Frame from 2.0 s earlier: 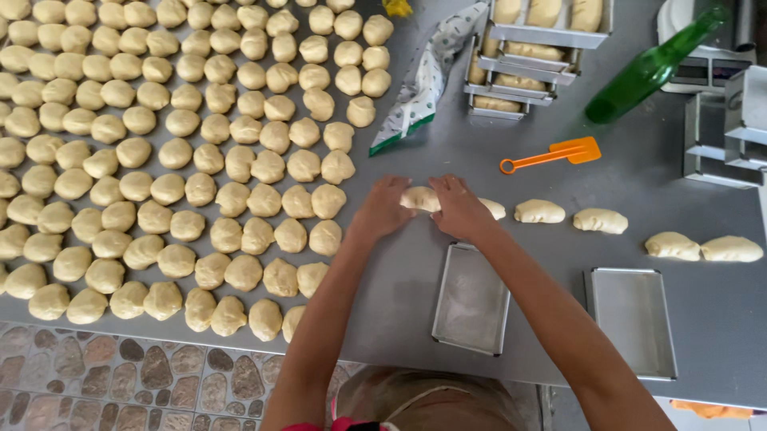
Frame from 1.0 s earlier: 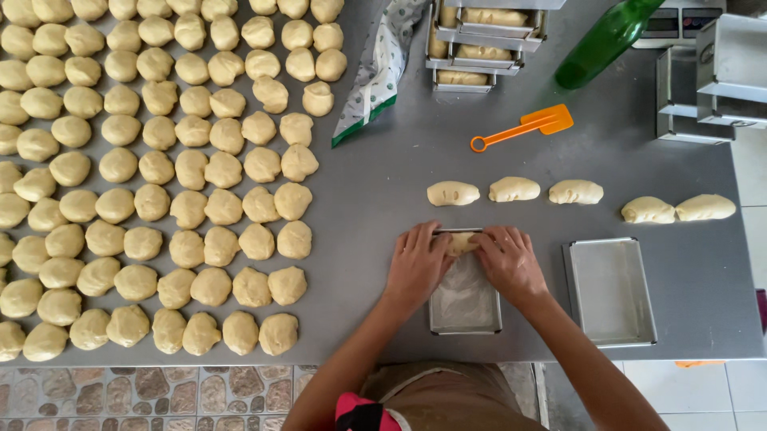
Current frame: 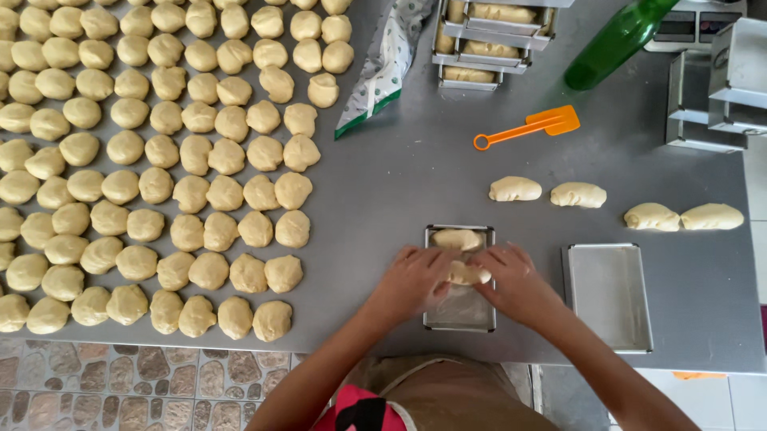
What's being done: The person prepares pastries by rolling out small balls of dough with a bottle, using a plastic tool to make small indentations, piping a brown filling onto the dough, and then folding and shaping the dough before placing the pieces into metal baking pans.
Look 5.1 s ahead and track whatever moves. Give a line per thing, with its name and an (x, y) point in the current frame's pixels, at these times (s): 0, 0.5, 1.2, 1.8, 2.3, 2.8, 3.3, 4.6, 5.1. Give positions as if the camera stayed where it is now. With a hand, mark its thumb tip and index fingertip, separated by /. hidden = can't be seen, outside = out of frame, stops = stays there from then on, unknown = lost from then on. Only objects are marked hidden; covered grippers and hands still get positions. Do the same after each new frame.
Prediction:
shaped oblong pastry: (515, 189) (515, 189) (482, 292) (468, 316) (497, 316) stops
shaped oblong pastry: (578, 195) (578, 195) (578, 195) (578, 195) (560, 191) (582, 199) (605, 266) hidden (609, 254)
shaped oblong pastry: (652, 217) (652, 217) (652, 217) (652, 217) (652, 217) (652, 217) (652, 217) (636, 248) (585, 289)
left hand: (445, 282)/(455, 251) (475, 233)/(460, 227) (464, 301)/(476, 259) (452, 300)/(453, 294) (556, 208)/(549, 174) (558, 211)/(558, 188) (578, 277)/(593, 252) (614, 263)/(627, 223) (607, 294)/(598, 271)
right hand: (472, 283)/(474, 263) (529, 218)/(532, 201) (493, 301)/(487, 277) (485, 309)/(476, 302) (561, 206)/(558, 169) (588, 211)/(578, 186) (596, 274)/(593, 253) (654, 265)/(642, 233) (624, 287)/(619, 270)

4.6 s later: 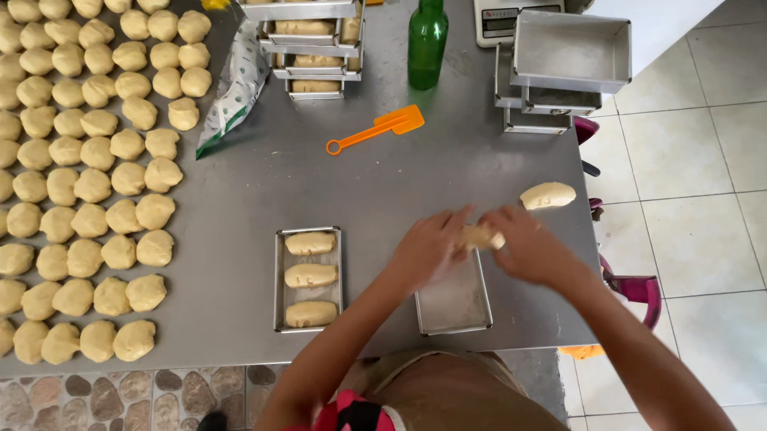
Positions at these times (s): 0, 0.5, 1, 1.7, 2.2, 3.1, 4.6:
shaped oblong pastry: (309, 243) (309, 243) (309, 243) (309, 243) (309, 243) (309, 243) (324, 251)
shaped oblong pastry: hidden (444, 245) (444, 245) (444, 245) (444, 245) (444, 245) (404, 146)
shaped oblong pastry: (481, 237) (451, 282) (451, 282) (451, 282) (451, 282) (451, 282) (406, 194)
shaped oblong pastry: (548, 195) (548, 195) (552, 199) (459, 303) (456, 317) (454, 320) (398, 234)
rectangular metal baking pan: (308, 280) (308, 280) (308, 280) (308, 280) (308, 280) (308, 280) (326, 287)
rectangular metal baking pan: (451, 287) (451, 287) (451, 287) (451, 287) (451, 287) (451, 287) (404, 189)
left hand: (464, 254)/(468, 214) (454, 284)/(445, 263) (541, 212)/(534, 191) (444, 317)/(451, 288) (439, 327)/(450, 316) (426, 322)/(434, 312) (294, 296)/(291, 289)
right hand: (497, 251)/(486, 222) (486, 276)/(479, 259) (554, 213)/(549, 187) (473, 313)/(457, 295) (472, 316)/(461, 313) (482, 302)/(492, 297) (440, 222)/(452, 230)

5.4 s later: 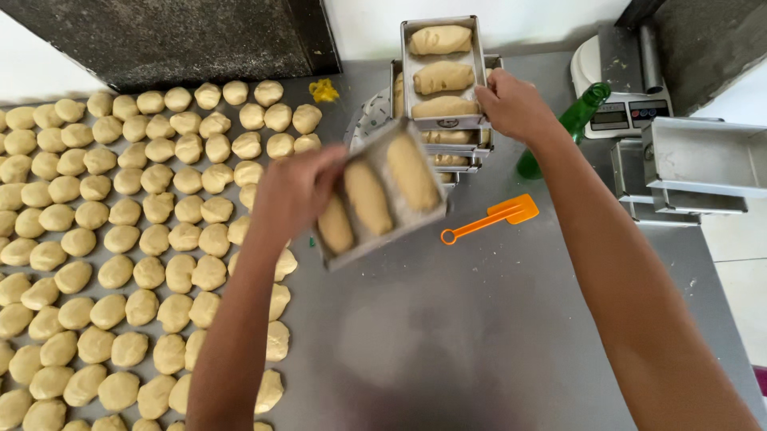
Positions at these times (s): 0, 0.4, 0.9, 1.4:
shaped oblong pastry: (412, 171) (485, 52) stops
shaped oblong pastry: (369, 198) (435, 57) stops
shaped oblong pastry: (333, 223) (393, 69) (396, 55) (396, 55)
rectangular metal baking pan: (374, 194) (442, 56) stops
rectangular metal baking pan: (443, 72) (447, 111) stops
left hand: (331, 165)/(352, 157) (424, 18)/(432, 10) (382, 101)/(398, 59) outside/(161, 416)
right hand: (483, 86)/(494, 104) (530, 220)/(523, 217) (554, 391)/(544, 384) (433, 405)/(427, 399)

